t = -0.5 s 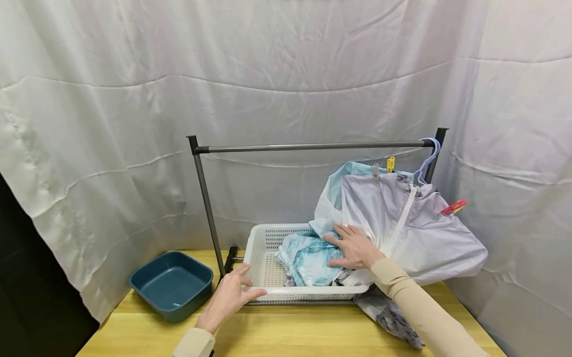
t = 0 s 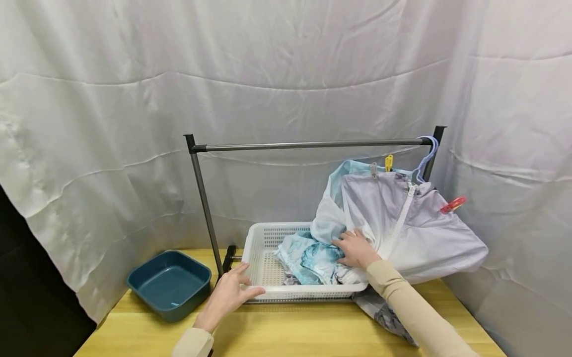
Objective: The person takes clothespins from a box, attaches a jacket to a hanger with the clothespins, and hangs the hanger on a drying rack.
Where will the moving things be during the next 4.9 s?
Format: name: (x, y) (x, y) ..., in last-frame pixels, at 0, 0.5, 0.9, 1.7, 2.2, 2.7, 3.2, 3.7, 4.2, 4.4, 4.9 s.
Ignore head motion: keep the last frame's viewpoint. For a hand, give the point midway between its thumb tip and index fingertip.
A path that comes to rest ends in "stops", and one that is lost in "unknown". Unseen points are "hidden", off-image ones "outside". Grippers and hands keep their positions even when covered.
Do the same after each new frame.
light blue tie-dye jacket: (327, 224) (329, 222) (343, 213) (345, 216) (342, 216) (343, 222) (342, 221) (348, 210) (348, 219) stops
right hand: (336, 252) (341, 242) (364, 225) (355, 234) (327, 254) (338, 253) (343, 246) (364, 223) (364, 245) (362, 244) (336, 246)

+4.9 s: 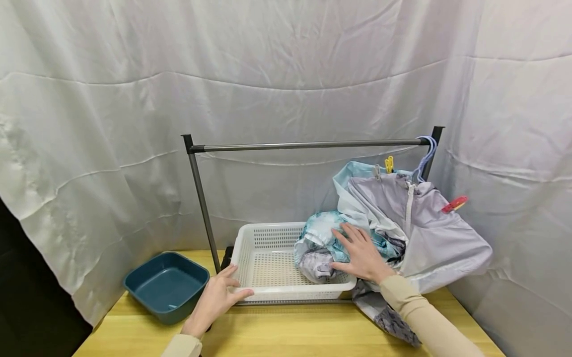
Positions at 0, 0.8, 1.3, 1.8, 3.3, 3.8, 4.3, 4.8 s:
right hand: (334, 247) (330, 254) (336, 240) (359, 226) (334, 241) (349, 238) (344, 240) (341, 243)

